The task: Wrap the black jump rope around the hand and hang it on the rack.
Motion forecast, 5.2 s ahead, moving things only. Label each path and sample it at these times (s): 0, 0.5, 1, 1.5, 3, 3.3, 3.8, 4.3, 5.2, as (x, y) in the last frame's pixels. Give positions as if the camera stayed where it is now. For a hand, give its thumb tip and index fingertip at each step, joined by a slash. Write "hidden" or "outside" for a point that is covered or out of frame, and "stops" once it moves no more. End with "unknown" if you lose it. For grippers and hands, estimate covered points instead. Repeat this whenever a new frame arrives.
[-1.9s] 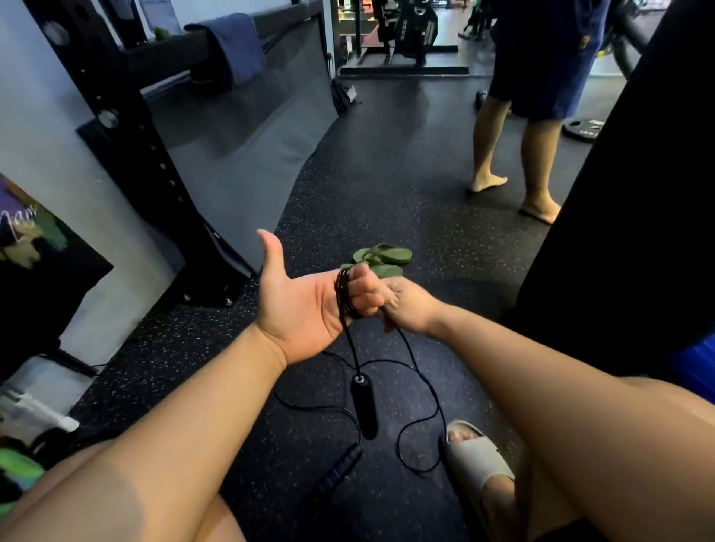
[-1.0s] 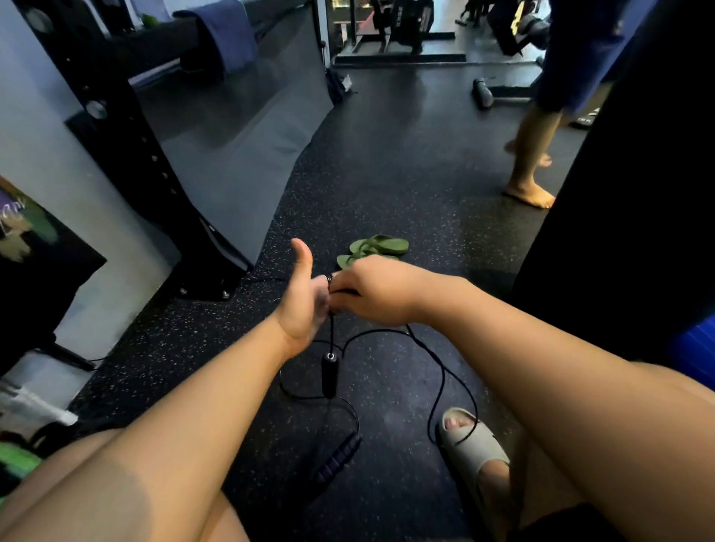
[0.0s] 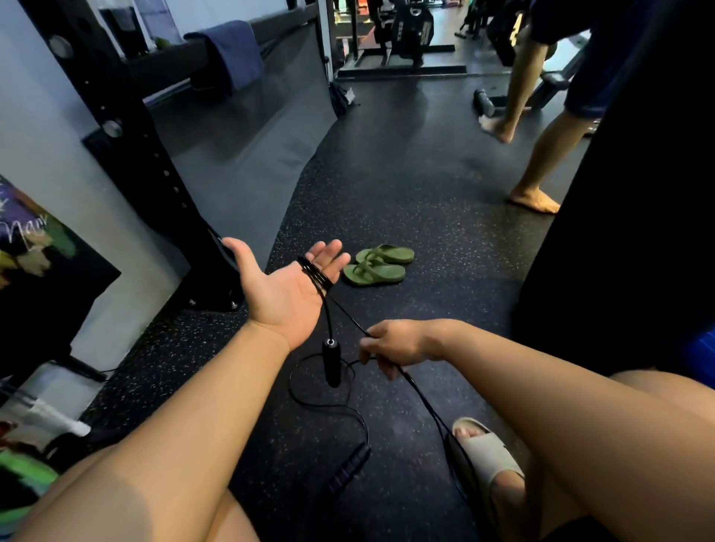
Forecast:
black jump rope: (320, 282) (325, 308) (348, 318) (306, 274) (315, 280) (299, 290) (341, 346) (321, 288) (349, 344)
left hand: (229, 238)/(326, 243) (298, 250)/(355, 292) (294, 240)/(372, 310) (210, 233)/(314, 238) (221, 235)/(325, 251) (245, 244)/(319, 264) (323, 269)/(369, 355) (239, 237)/(343, 261) (315, 257)/(380, 349)
right hand: (361, 341)/(367, 361) (353, 306)/(359, 320) (373, 277)/(386, 294) (365, 339)/(372, 356) (356, 345)/(357, 354) (333, 342)/(345, 358) (349, 302)/(379, 306) (358, 322)/(380, 349) (352, 300)/(385, 303)

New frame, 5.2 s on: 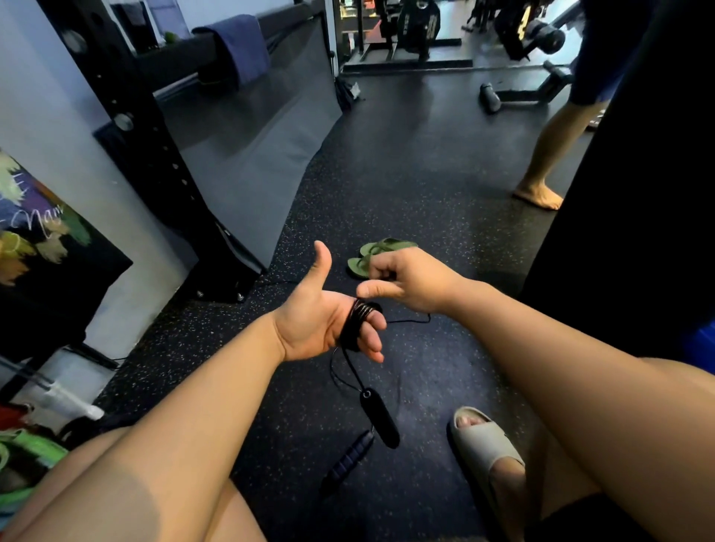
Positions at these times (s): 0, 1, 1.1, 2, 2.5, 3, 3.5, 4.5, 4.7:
black jump rope: (354, 326) (317, 290) (330, 300) (314, 273) (328, 298) (342, 319) (304, 267) (346, 313) (331, 283)
left hand: (322, 242)/(383, 331) (276, 235)/(349, 270) (294, 238)/(369, 300) (227, 228)/(329, 243) (292, 239)/(371, 296) (294, 232)/(363, 311) (216, 227)/(319, 233) (293, 233)/(369, 317) (248, 224)/(348, 269)
right hand: (357, 285)/(389, 288) (335, 308)/(344, 318) (338, 299)/(351, 306) (357, 314)/(366, 338) (337, 308)/(349, 308) (357, 278)/(364, 284) (348, 313)/(353, 332) (355, 273)/(380, 302) (355, 295)/(373, 329)

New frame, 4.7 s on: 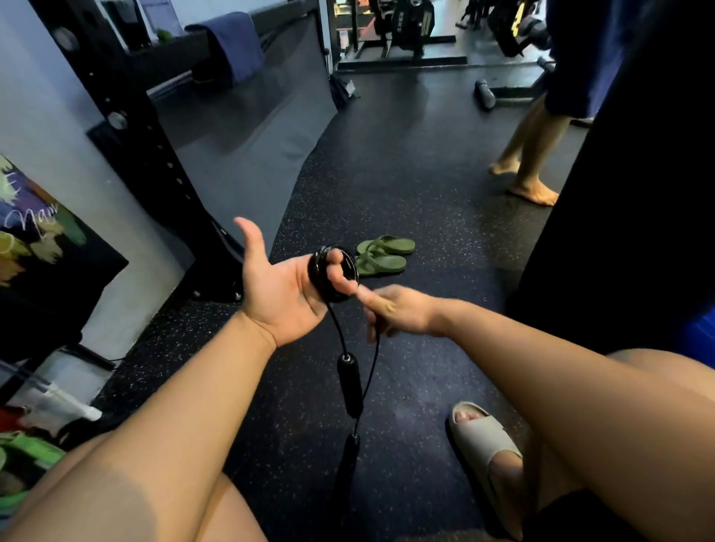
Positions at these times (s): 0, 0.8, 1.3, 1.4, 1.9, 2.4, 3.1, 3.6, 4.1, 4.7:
black jump rope: (328, 279) (325, 307) (338, 310) (338, 305) (304, 259) (309, 274) (340, 310) (336, 292) (332, 293) (303, 281)
left hand: (245, 220)/(346, 265) (309, 239)/(356, 315) (300, 229)/(361, 319) (289, 225)/(359, 311) (220, 217)/(323, 229) (275, 219)/(334, 262) (295, 224)/(353, 321) (286, 215)/(334, 304) (283, 218)/(326, 294) (285, 283)/(295, 276)
right hand: (353, 291)/(371, 325) (350, 301)/(349, 307) (350, 277)/(364, 292) (347, 269)/(358, 301) (351, 330)/(341, 338) (347, 296)/(337, 303) (348, 279)/(353, 281) (334, 276)/(339, 293) (327, 276)/(338, 292) (299, 261)/(302, 278)

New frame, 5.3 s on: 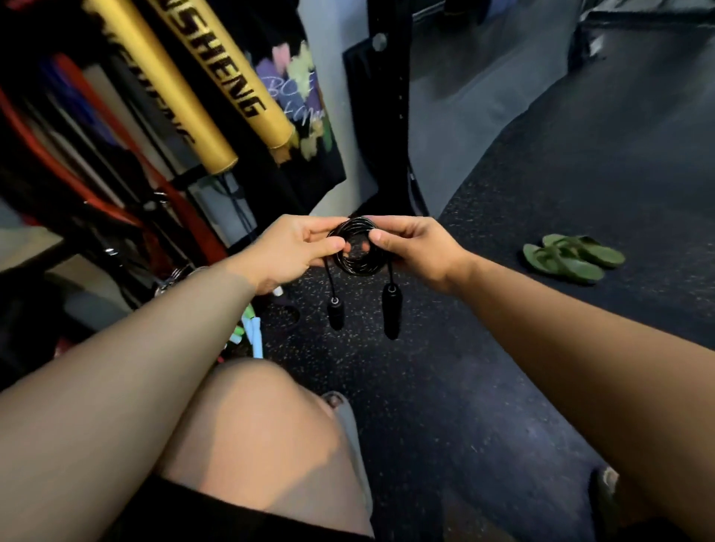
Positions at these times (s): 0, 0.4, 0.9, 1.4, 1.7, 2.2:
black jump rope: (360, 247) (298, 294) (250, 305) (228, 293) (221, 293) (213, 292)
left hand: (334, 249)/(350, 226) (280, 301)/(283, 279) (239, 308)/(234, 295) (213, 297)/(208, 287) (207, 294)/(204, 284) (200, 291)/(194, 296)
right hand: (369, 238)/(356, 227) (303, 285)/(296, 275) (254, 297)/(252, 291) (228, 283)/(226, 277) stops

